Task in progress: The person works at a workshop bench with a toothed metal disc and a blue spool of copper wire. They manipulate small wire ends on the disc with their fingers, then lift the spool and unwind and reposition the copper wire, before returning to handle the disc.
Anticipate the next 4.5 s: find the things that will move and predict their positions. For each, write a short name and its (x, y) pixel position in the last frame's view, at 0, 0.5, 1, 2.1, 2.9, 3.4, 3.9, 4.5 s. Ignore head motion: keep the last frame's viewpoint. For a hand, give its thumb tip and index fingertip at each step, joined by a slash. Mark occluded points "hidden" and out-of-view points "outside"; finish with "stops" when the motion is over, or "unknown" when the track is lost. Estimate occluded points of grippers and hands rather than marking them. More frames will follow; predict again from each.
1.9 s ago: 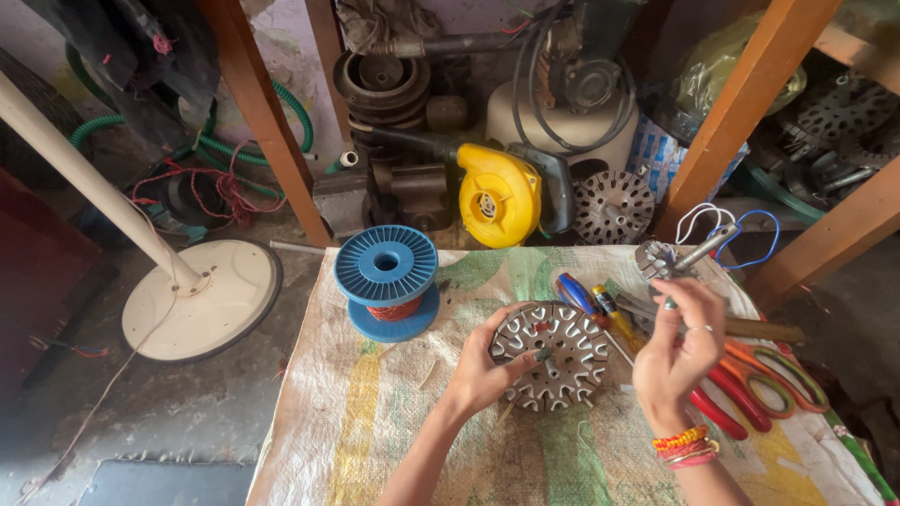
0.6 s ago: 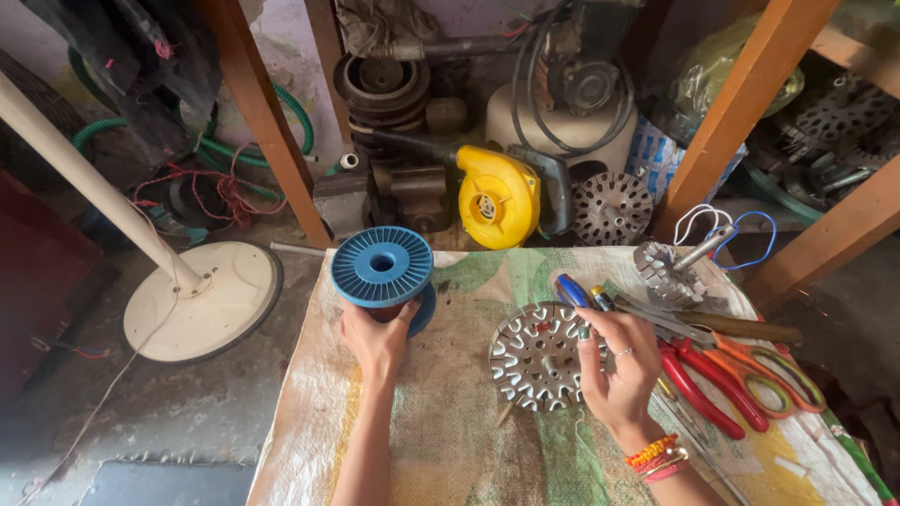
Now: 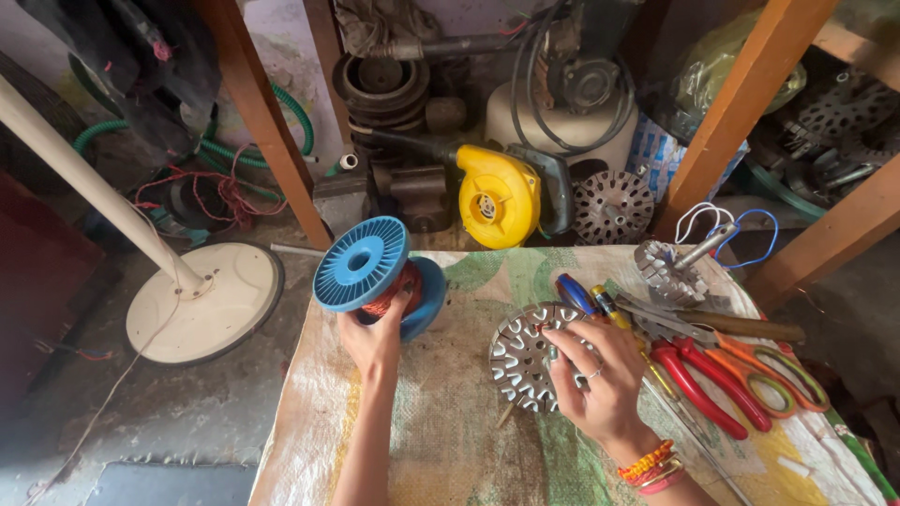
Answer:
blue spool of copper wire: (380, 281) (390, 274) (400, 275) (392, 279) (399, 281) (398, 284) stops
left hand: (404, 290)/(366, 278) (416, 294)/(386, 275) (423, 299)/(395, 277) (419, 298)/(377, 278) (425, 299)/(383, 279) (432, 301)/(389, 281) (430, 307)/(379, 289) (431, 311)/(380, 289)
right hand: (559, 353)/(553, 330) (491, 323)/(480, 315) (527, 261)/(517, 253) (534, 254)/(528, 246) (584, 211)/(531, 265) (558, 223)/(527, 254) (545, 234)/(543, 230) (560, 240)/(563, 226)

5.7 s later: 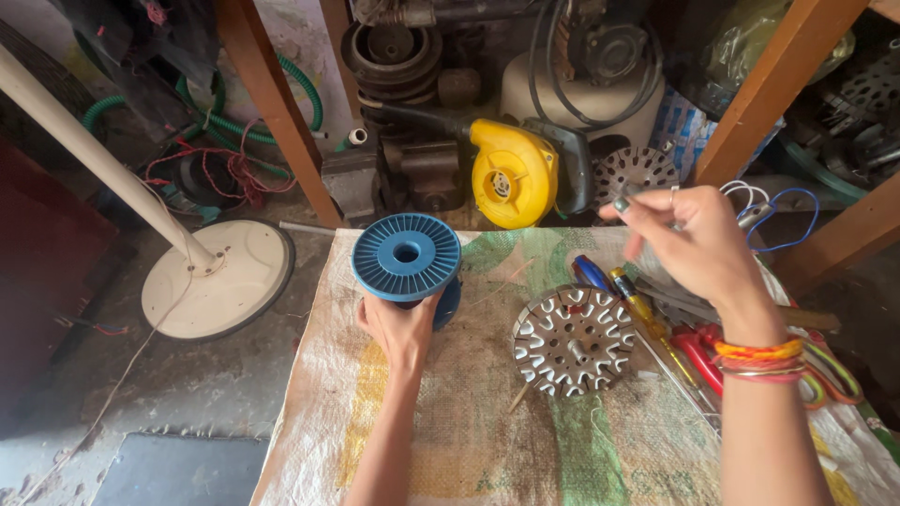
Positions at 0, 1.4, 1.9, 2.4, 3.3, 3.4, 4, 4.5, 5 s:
blue spool of copper wire: (408, 271) (425, 283) (420, 276) (417, 281) (389, 255) (394, 257) (432, 258) (442, 274) (435, 285)
left hand: (444, 280)/(394, 269) (392, 279)/(413, 269) (394, 277)/(419, 269) (371, 282)/(424, 259) (363, 276)/(397, 245) (371, 276)/(398, 246) (429, 278)/(416, 251) (426, 285)/(424, 264) (388, 284)/(440, 263)
right hand: (627, 216)/(623, 241) (579, 241)/(561, 199) (495, 312)/(470, 284) (583, 207)/(576, 192) (521, 276)/(502, 278) (503, 297)/(488, 305) (472, 322)/(457, 332) (475, 290)/(459, 292) (495, 268)/(481, 260)

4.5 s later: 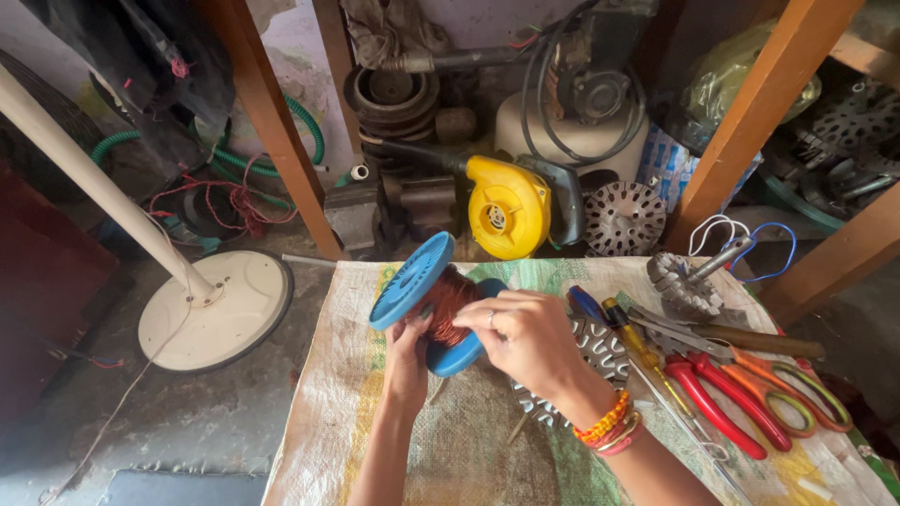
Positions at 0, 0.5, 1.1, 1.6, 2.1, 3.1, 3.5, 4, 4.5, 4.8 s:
blue spool of copper wire: (440, 304) (433, 314) (423, 301) (401, 283) (448, 295) (401, 299) (404, 282) (455, 293) (446, 301) (426, 315)
left hand: (425, 314)/(422, 293) (387, 314)/(438, 292) (396, 315)/(435, 301) (363, 306)/(432, 272) (448, 321)/(446, 296) (376, 310)/(414, 288) (372, 301)/(437, 273) (459, 320)/(461, 298) (428, 333)/(427, 290) (381, 321)/(427, 284)
right hand: (473, 319)/(458, 322) (492, 298)/(479, 290) (503, 301)/(490, 289) (484, 337)/(491, 354) (480, 317)/(463, 322) (514, 289)/(503, 286) (480, 334)/(469, 337) (491, 315)/(473, 314) (517, 280)/(509, 271) (529, 267)/(525, 257)

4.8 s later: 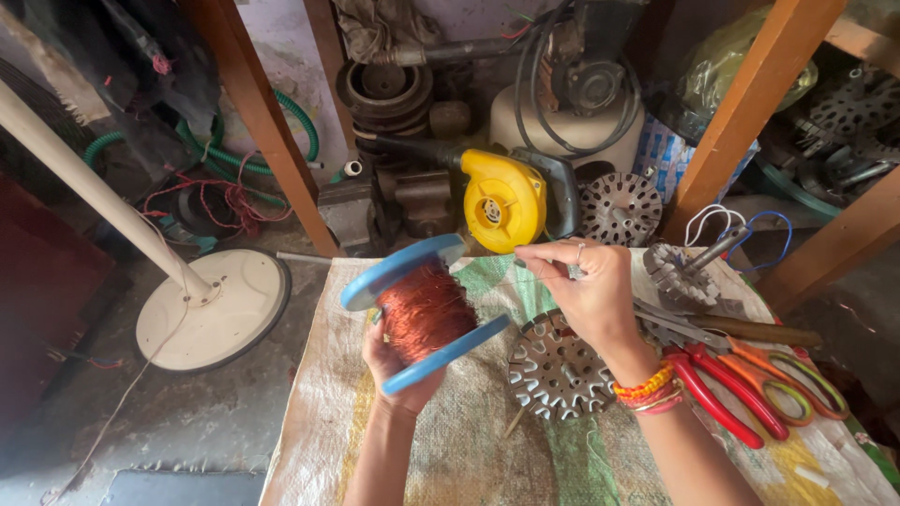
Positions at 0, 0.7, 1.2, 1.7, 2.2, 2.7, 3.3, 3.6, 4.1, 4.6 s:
blue spool of copper wire: (423, 311) (412, 293) (402, 280) (437, 283) (452, 304) (438, 307) (403, 281) (397, 278) (421, 278) (446, 295)
left hand: (378, 317)/(423, 280) (383, 323)/(421, 302) (367, 303)/(418, 270) (445, 313)/(436, 291) (441, 332)/(441, 299) (391, 316)/(434, 289) (381, 306)/(414, 276) (371, 303)/(413, 273) (420, 312)/(404, 283) (439, 332)/(431, 285)
right hand: (525, 261)/(521, 250) (495, 310)/(488, 299) (492, 329)/(489, 332) (477, 312)/(461, 316) (520, 310)/(510, 290) (515, 278)/(507, 268) (489, 314)/(478, 306) (474, 338)/(465, 332) (470, 323)/(453, 318) (505, 289)/(489, 281)

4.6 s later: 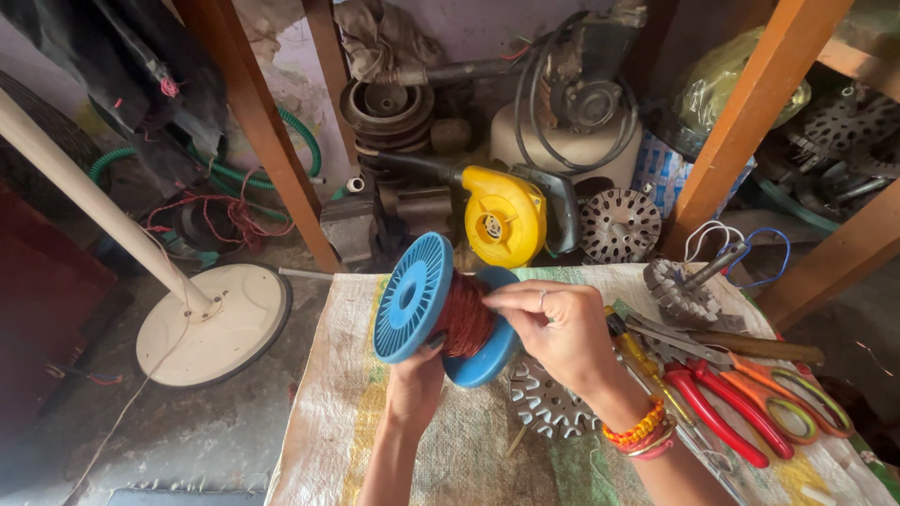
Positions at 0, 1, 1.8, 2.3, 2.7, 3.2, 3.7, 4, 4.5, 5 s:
blue spool of copper wire: (447, 311) (412, 313) (411, 298) (453, 306) (463, 322) (460, 329) (447, 320) (439, 313) (428, 302) (414, 294)
left hand: (440, 348)/(432, 300) (371, 339)/(428, 312) (407, 331)/(413, 296) (442, 331)/(438, 306) (447, 347)/(450, 306) (426, 341)/(452, 318) (400, 329)/(443, 308) (413, 336)/(441, 323) (404, 325)/(445, 312) (382, 320)/(435, 292)
right hand: (506, 304)/(490, 296) (501, 321)/(492, 308) (469, 371)/(478, 374) (473, 348)/(469, 343) (502, 313)/(497, 302) (517, 302)/(506, 293) (502, 313)/(494, 304) (507, 326)/(501, 322) (507, 329)/(500, 324) (492, 356)/(502, 368)

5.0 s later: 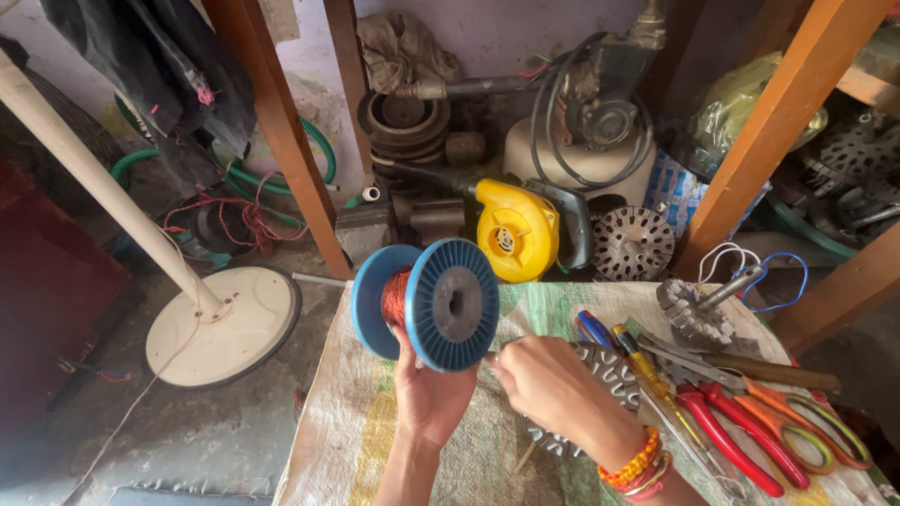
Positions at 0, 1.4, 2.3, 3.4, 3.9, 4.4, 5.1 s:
blue spool of copper wire: (425, 304) (460, 333) (441, 317) (456, 307) (470, 349) (488, 369) (498, 342)
left hand: (392, 328)/(445, 302) (413, 334)/(452, 314) (421, 340)/(450, 323) (458, 339)/(441, 314) (432, 359)/(459, 338) (442, 379)/(476, 355) (502, 369)/(489, 347)
right hand: (500, 370)/(509, 382) (517, 334)/(504, 324) (517, 321)/(514, 312) (507, 351)/(498, 347) (525, 319)/(517, 310) (554, 353)/(545, 342) (538, 429)/(532, 415)

